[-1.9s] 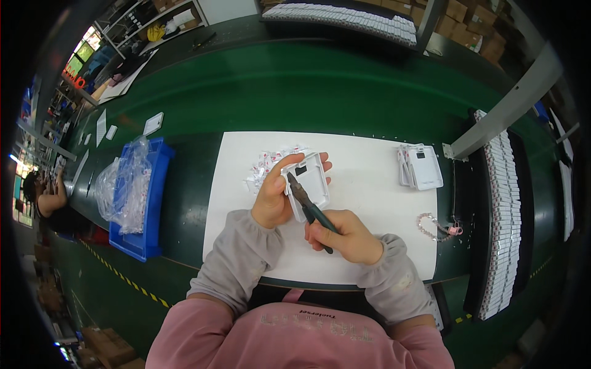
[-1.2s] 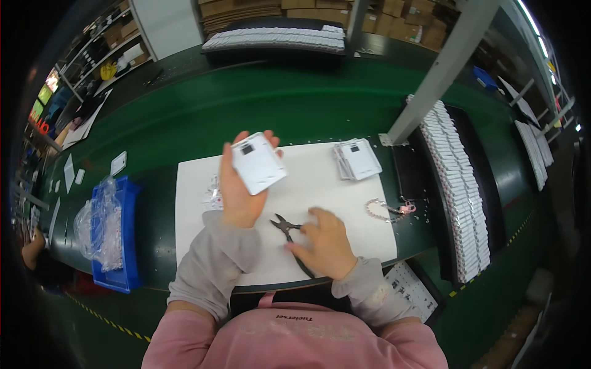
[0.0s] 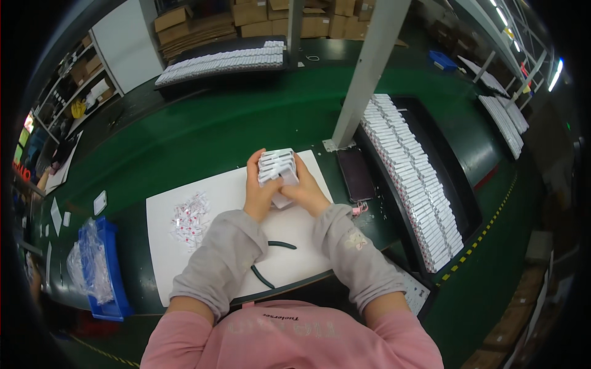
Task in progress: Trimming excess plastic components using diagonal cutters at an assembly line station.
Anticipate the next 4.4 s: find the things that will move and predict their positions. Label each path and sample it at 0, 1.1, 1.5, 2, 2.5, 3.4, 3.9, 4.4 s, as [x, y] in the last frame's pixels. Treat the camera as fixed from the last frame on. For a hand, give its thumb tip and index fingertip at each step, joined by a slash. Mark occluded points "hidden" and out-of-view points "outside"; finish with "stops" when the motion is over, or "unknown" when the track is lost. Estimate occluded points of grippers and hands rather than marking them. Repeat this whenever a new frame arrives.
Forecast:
stack of white plastic casings: [278, 173] [265, 177] [320, 145] [409, 99] [402, 109] [399, 102] stops
left hand: [279, 179]/[266, 151] [259, 176]/[259, 161] [258, 183]/[263, 169] [274, 191]/[280, 179] [280, 192]/[285, 182] [272, 187]/[275, 178] [214, 279]/[235, 278] unknown
right hand: [282, 185]/[293, 155] [280, 187]/[264, 160] [339, 156]/[334, 128] [423, 109]/[419, 89] [407, 118]/[400, 94] [412, 121]/[407, 93] [408, 118]/[409, 110] unknown

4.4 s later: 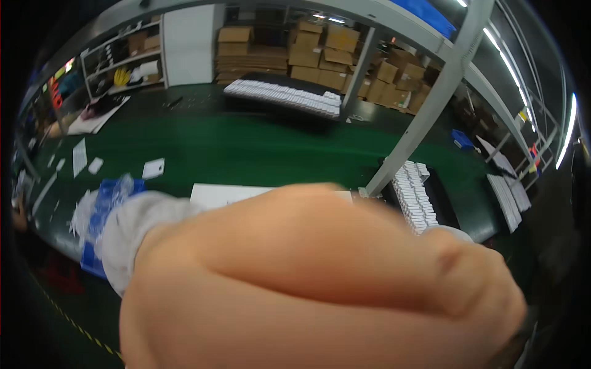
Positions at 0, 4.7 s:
right hand: [433, 332]/[419, 331] [311, 265]/[316, 233]

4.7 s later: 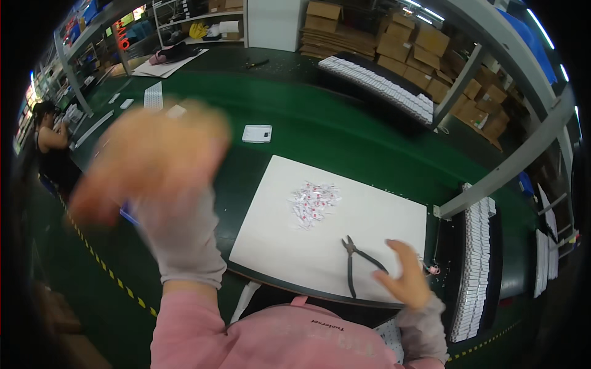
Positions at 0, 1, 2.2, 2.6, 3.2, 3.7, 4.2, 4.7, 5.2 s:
green-handled diagonal cutters: [357, 260] [332, 201] [351, 206] [372, 210] [376, 210] [375, 211] [356, 210] [345, 227] [348, 230]
white plastic casing: [257, 134] [267, 132] [323, 221] [328, 221] [342, 226] [342, 217] [337, 216] [330, 221] [332, 223]
left hand: [179, 237]/[205, 223] [270, 139]/[275, 118] [338, 215]/[345, 204] [337, 207]/[336, 184] [352, 221]/[350, 189] [353, 224]/[353, 194] [337, 200]/[353, 199] [324, 190]/[350, 190] [327, 194]/[354, 194]
right hand: [381, 275]/[396, 244] [333, 218]/[336, 213] [352, 219]/[356, 214] [359, 219]/[358, 220] [360, 220]/[359, 219] [357, 220]/[357, 221] [341, 222]/[344, 222] [348, 237]/[350, 247] [350, 241]/[349, 247]

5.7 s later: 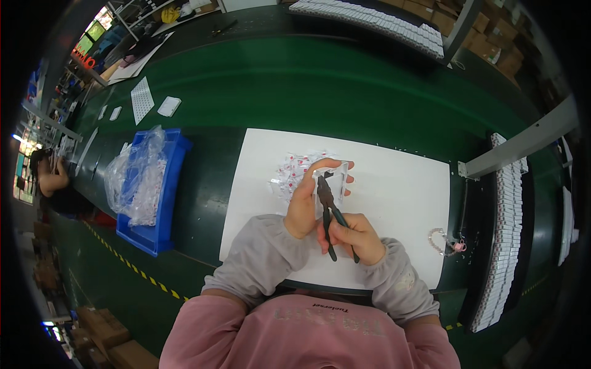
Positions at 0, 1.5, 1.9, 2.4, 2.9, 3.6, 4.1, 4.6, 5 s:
green-handled diagonal cutters: [331, 210] [366, 180] [438, 178] [388, 178] [338, 166] [388, 176] [390, 186] stops
white plastic casing: [331, 189] [318, 176] [417, 190] stops
white plastic casing: [169, 106] [169, 106] [169, 106] [185, 105] [188, 113] [305, 189] [364, 187] [358, 188] [363, 195]
left hand: [309, 172]/[337, 161] [283, 165]/[302, 144] [203, 92]/[203, 78] [189, 102]/[192, 96] [190, 115]/[194, 100] [284, 151]/[311, 135] [359, 207]/[354, 160] [362, 208]/[358, 167] [357, 198]/[359, 167]
right hand: [332, 226]/[324, 238] [354, 188]/[351, 189] [431, 191]/[435, 194] [383, 196]/[386, 191] [343, 187]/[346, 180] [369, 191]/[367, 191] [367, 205]/[367, 202] [362, 201]/[365, 198] [365, 201]/[367, 197]

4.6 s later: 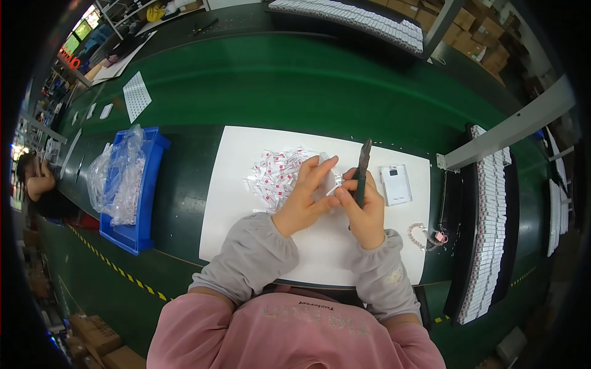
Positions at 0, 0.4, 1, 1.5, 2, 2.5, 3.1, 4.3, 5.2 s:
green-handled diagonal cutters: [361, 177] [361, 178] [350, 180] [326, 204] [315, 209] [359, 183] [326, 207] [367, 175] [456, 198]
white plastic casing: [330, 180] [334, 187] [333, 182] [315, 182] [317, 184] [316, 183] [323, 186] [342, 198] [397, 186]
left hand: [337, 201]/[333, 160] [331, 191]/[334, 160] [320, 181]/[341, 172] [288, 160]/[315, 154] [294, 165]/[318, 164] [299, 166]/[313, 155] [300, 168]/[321, 160] [307, 180]/[326, 159] [320, 178]/[329, 167]
right hand: [336, 193]/[340, 191] [339, 194]/[341, 190] [329, 196]/[335, 195] [327, 218]/[320, 224] [312, 217]/[313, 235] [342, 206]/[346, 208] [324, 224]/[323, 230] [354, 190]/[362, 186] [449, 209]/[451, 204]

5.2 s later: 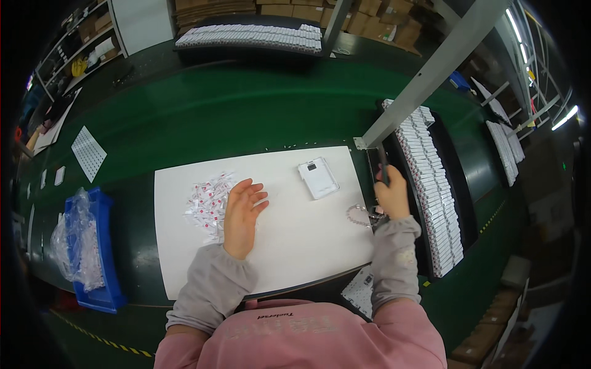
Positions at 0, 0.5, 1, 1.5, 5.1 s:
left hand: [245, 194]/[251, 181] [246, 193]/[254, 182] [225, 111]/[340, 93] [297, 110]/[383, 110] [91, 170]/[80, 168]
right hand: [381, 182]/[381, 176] [390, 182]/[389, 179] [399, 192]/[397, 188] [390, 202]/[390, 193] unknown

